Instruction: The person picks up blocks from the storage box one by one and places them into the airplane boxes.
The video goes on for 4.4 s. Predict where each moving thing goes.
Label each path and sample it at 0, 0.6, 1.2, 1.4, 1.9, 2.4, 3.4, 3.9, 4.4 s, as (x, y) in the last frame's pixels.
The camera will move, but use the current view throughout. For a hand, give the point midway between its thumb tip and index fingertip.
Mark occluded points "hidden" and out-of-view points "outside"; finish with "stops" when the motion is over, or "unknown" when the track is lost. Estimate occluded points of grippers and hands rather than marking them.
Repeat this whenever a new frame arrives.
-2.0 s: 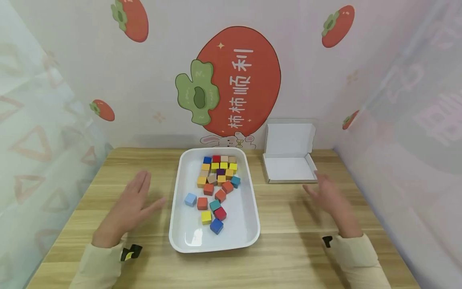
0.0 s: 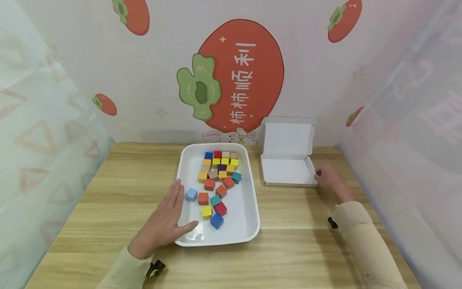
white cardboard mailer box: (288, 156) (286, 164) (280, 168) (278, 168) stops
orange-red wooden cube: (221, 191) (221, 191) (221, 191) (221, 191) (221, 191) (221, 191) (221, 188) (252, 168) (262, 171)
left hand: (190, 206) (189, 206) (187, 215) (188, 216) unknown
right hand: (318, 179) (317, 189) (313, 193) (310, 192) (277, 176) (231, 191) (220, 191) (251, 172) (261, 173)

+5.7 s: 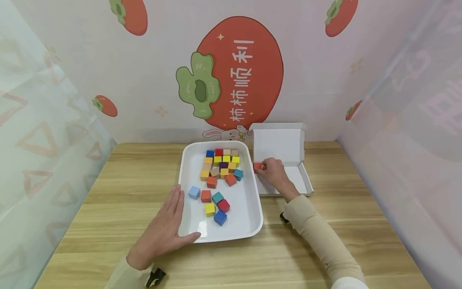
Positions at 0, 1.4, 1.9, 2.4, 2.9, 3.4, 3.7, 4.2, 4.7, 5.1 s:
red wooden cube: (224, 206) (223, 206) (227, 199) (253, 177) (264, 174) (260, 177) stops
right hand: (259, 169) (223, 209) (227, 203) (255, 179) (266, 177) (262, 180) (261, 176) (259, 172) (241, 189) (226, 210)

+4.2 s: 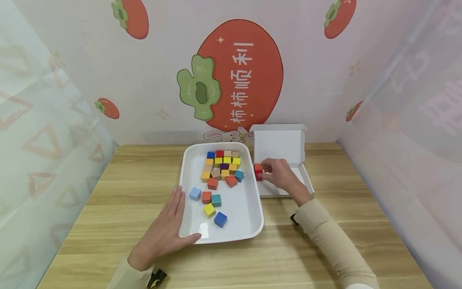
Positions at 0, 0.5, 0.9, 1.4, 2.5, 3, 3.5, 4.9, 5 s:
blue wooden cube: (220, 219) (220, 219) (220, 219) (221, 219) (259, 179) (265, 181) (261, 182) stops
right hand: (260, 173) (241, 190) (227, 211) (218, 223) (259, 184) (265, 184) (262, 186) (250, 174) (246, 173)

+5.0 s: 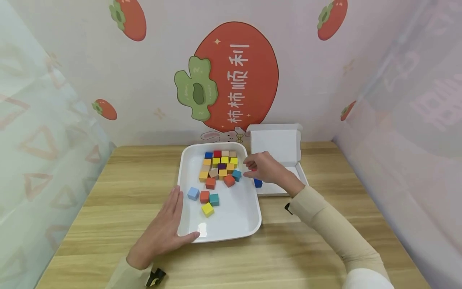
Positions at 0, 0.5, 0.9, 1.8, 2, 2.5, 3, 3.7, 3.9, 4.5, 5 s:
teal wooden cube: (237, 175) (236, 174) (234, 175) (261, 169) (266, 178) (262, 188) stops
right hand: (244, 172) (233, 176) (234, 178) (260, 175) (266, 181) (263, 190) (265, 189) (257, 181) (247, 177) (229, 183) (225, 184)

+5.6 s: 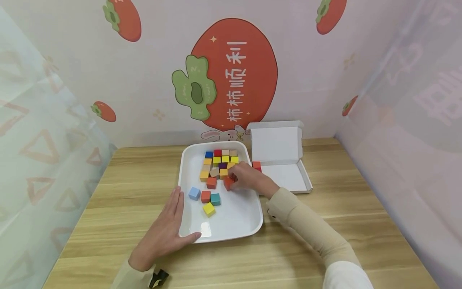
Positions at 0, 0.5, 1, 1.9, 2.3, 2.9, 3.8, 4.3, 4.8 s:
orange-red wooden cube: (229, 183) (245, 165) (268, 162) (264, 165) stops
yellow wooden cube: (235, 160) (235, 160) (235, 160) (235, 160) (235, 160) (235, 160) (233, 158) (232, 158) (242, 153)
right hand: (227, 185) (245, 169) (270, 165) (265, 167) (265, 163) (238, 151) (232, 158) (233, 155) (243, 154)

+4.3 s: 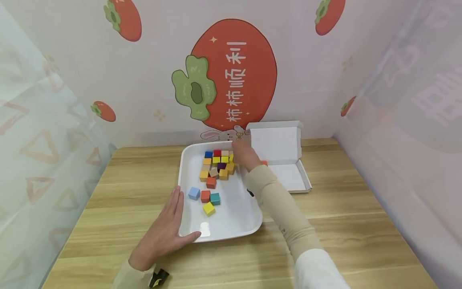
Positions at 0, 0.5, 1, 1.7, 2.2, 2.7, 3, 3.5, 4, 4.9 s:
yellow wooden cube: (232, 157) (242, 153) (266, 158) (265, 171) stops
light orange wooden cube: (230, 167) (230, 167) (230, 167) (230, 167) (230, 167) (230, 167) (230, 167) (231, 167) (230, 166) (261, 159)
right hand: (232, 155) (243, 154) (268, 160) (267, 172) (265, 168) (241, 159) (232, 165) (230, 170) (230, 168) (262, 162)

